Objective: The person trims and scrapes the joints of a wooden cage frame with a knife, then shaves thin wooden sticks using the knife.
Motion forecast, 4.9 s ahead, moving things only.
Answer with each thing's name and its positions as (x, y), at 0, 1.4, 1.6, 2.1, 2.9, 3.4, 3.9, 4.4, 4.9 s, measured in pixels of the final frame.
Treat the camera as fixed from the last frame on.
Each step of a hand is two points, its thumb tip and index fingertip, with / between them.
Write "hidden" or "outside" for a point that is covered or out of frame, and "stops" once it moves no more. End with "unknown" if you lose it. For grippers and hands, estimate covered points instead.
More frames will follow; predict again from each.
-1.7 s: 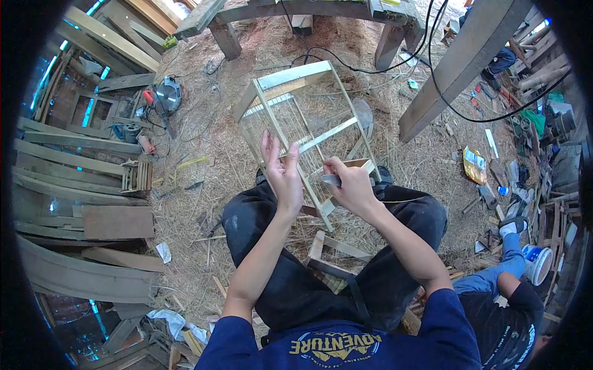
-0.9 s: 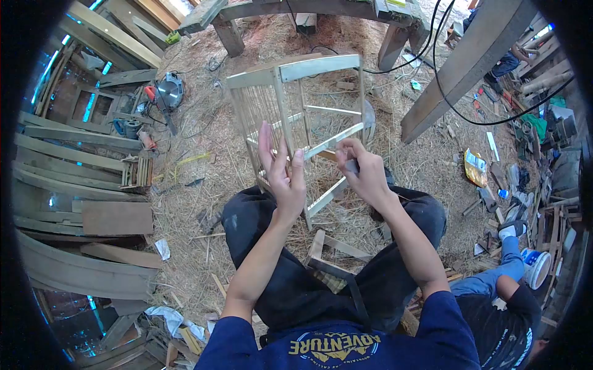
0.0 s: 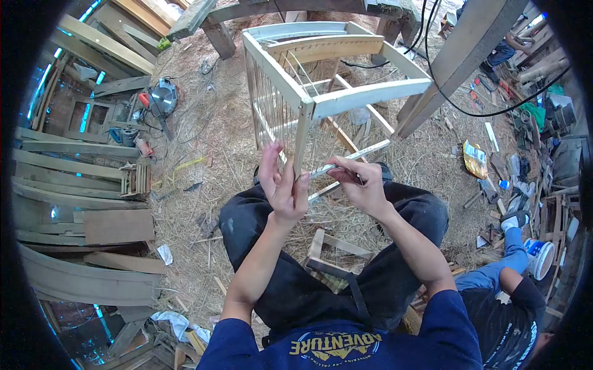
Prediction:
wooden cage frame: (324, 102) (341, 103) (341, 103) (311, 107) (326, 146) (336, 178) (331, 183) (329, 189) (329, 194)
metal knife: (350, 175) (353, 208) (353, 207) (361, 157) (397, 143) (394, 138) (389, 134) stops
left hand: (303, 173)/(292, 152) (295, 186)/(284, 169) (295, 186)/(284, 169) (274, 163)/(265, 147) (276, 139)/(268, 127) (276, 143)/(284, 140) (271, 142)/(284, 140) (269, 143)/(284, 144) (263, 136)/(284, 136)
right hand: (337, 173)/(328, 156) (328, 184)/(327, 168) (327, 184)/(327, 168) (350, 159)/(356, 140) (373, 140)/(373, 148) (378, 140)/(376, 152) (372, 132)/(368, 145) stops

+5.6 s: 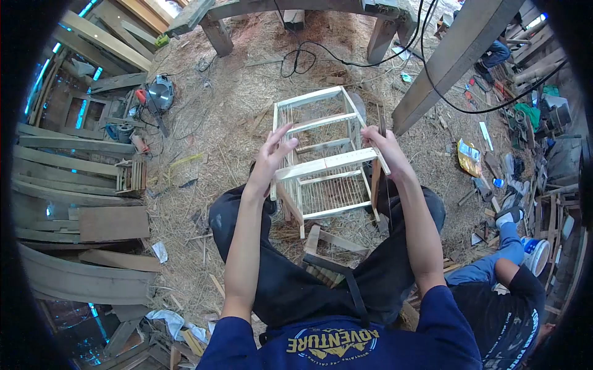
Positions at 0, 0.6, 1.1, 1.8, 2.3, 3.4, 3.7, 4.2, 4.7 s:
wooden cage frame: (324, 159) (326, 169) (314, 175) (296, 169) (295, 170) (297, 172) stops
metal knife: (382, 125) (366, 143) (380, 137) (352, 149) (364, 153) (354, 153) (354, 155) (353, 155) (365, 155)
left hand: (293, 142)/(290, 125) (325, 139)/(322, 139) (321, 145)/(317, 143) (314, 146)/(308, 139) (311, 148)/(306, 142) (313, 150)/(310, 146) (313, 152)/(311, 150) (313, 153)/(312, 147) (318, 156)/(316, 140)
right hand: (364, 129)/(364, 139) (349, 145)/(349, 155) (368, 125)/(366, 129) (344, 143)/(344, 136) (344, 150)/(332, 132) (349, 154)/(346, 146) stops

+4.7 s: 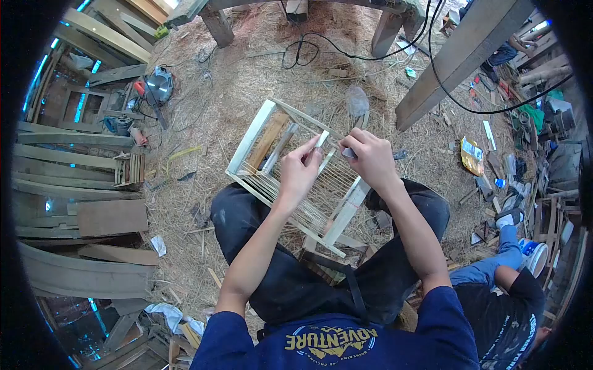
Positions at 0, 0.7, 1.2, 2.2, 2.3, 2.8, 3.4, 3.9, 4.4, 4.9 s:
wooden cage frame: (300, 173) (305, 176) (306, 177) (303, 177) (300, 175) (310, 179) (314, 175) (317, 187) stops
metal knife: (369, 154) (376, 157) (375, 158) (383, 164) (380, 163) (375, 163) (368, 146) (355, 141) stops
thin wooden stick: hidden (408, 200) (407, 188) (402, 180) (403, 183) hidden hidden (364, 224) (358, 223) (358, 220)
left hand: (319, 152)/(318, 136) (324, 152)/(322, 139) (324, 154)/(322, 143) (319, 153)/(318, 140) (318, 154)/(318, 140) (331, 161)/(332, 150) (332, 163)/(333, 151) (343, 196)/(351, 187) stops
right hand: (348, 153)/(347, 146) (348, 154)/(347, 147) (345, 153)/(344, 145) (357, 156)/(356, 151) (354, 156)/(354, 153) (346, 156)/(348, 144) (355, 147)/(357, 139) (349, 143)/(358, 138) (345, 141)/(350, 142) (347, 138)/(352, 140)

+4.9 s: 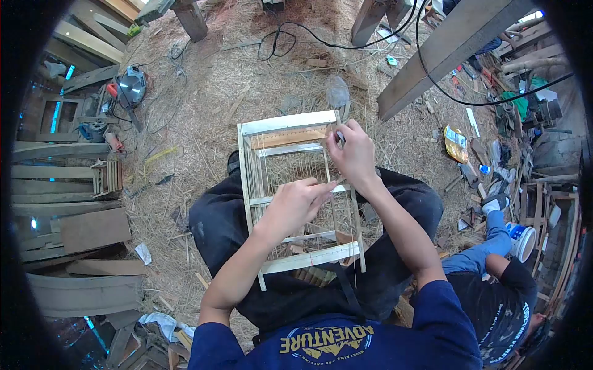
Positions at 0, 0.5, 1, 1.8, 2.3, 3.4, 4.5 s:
metal knife: (340, 139) (339, 140) (335, 139) (336, 138) (333, 140) (366, 166) (360, 161)
left hand: (329, 197)/(335, 186) (329, 196)/(332, 185) (326, 195)/(329, 185) (328, 196)/(331, 185) (328, 196)/(328, 185) (327, 190)/(318, 188) (329, 194)/(321, 190)
right hand: (332, 134)/(338, 136) (328, 135)/(335, 136) (324, 137)/(332, 137) (326, 134)/(332, 135) (324, 137)/(331, 136) (323, 153)/(333, 147) (321, 152)/(326, 147)

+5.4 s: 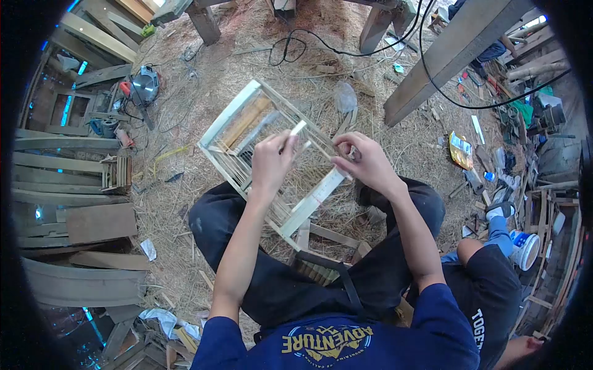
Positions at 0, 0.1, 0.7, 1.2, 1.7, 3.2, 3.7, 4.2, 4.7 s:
wooden cage frame: (276, 162) (271, 157) (286, 154) (265, 156) (248, 154) (248, 158) (244, 154) (241, 153) (258, 156)
metal knife: (353, 153) (358, 153) (379, 163) (361, 167) (369, 158) (367, 168) (370, 170) (367, 169) (352, 156)
thin wooden stick: (320, 148) (320, 140) (330, 128) (312, 132) (295, 132) (298, 140) (298, 140) (302, 137) (306, 132)
left hand: (295, 137)/(290, 130) (291, 134)/(287, 126) (289, 130)/(285, 125) (278, 139)/(277, 139) (263, 136)/(261, 138) (274, 134)/(275, 137) (281, 136)/(279, 143) (286, 133)/(282, 137) (277, 123)/(278, 133)
right hand: (336, 159)/(340, 149) (344, 157)/(347, 146) (363, 151)/(357, 140) (348, 154)/(341, 145) (339, 156)/(324, 139) (335, 166)/(320, 146) (331, 164)/(319, 148) (327, 161)/(320, 145) (340, 147)/(337, 137)

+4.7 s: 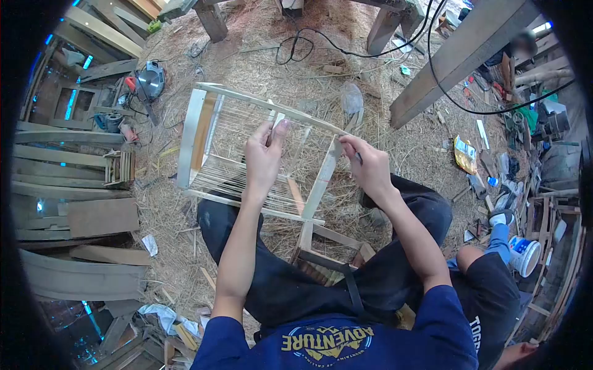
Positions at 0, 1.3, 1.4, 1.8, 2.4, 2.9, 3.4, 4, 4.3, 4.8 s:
wooden cage frame: (264, 155) (283, 160) (281, 160) (287, 161) (301, 166) (295, 165) (314, 152) (356, 151) (331, 153) (323, 159)
metal knife: (359, 158) (366, 173) (366, 171) (369, 165) (378, 160) (370, 163) (386, 146) (386, 154) (373, 152) hidden
thin wooden stick: (313, 132) (319, 161) (319, 160) (324, 138) (332, 135) (330, 138) hidden hidden hidden hidden
left hand: (284, 123)/(286, 133) (317, 150)/(292, 142) (318, 151)/(291, 143) (302, 133)/(290, 143) (303, 136)/(301, 149) (310, 137)/(297, 143) (312, 136)/(311, 137) (334, 153)/(320, 138) (324, 141)/(318, 148) (318, 138)/(319, 147)
right hand: (347, 149)/(344, 139) (345, 176)/(338, 168) (344, 175)/(338, 167) (353, 155)/(350, 145) (360, 146)/(360, 134) (357, 155)/(352, 146) (362, 142)/(378, 132) (354, 156)/(357, 143) (352, 149)/(360, 126) (358, 145)/(347, 130)

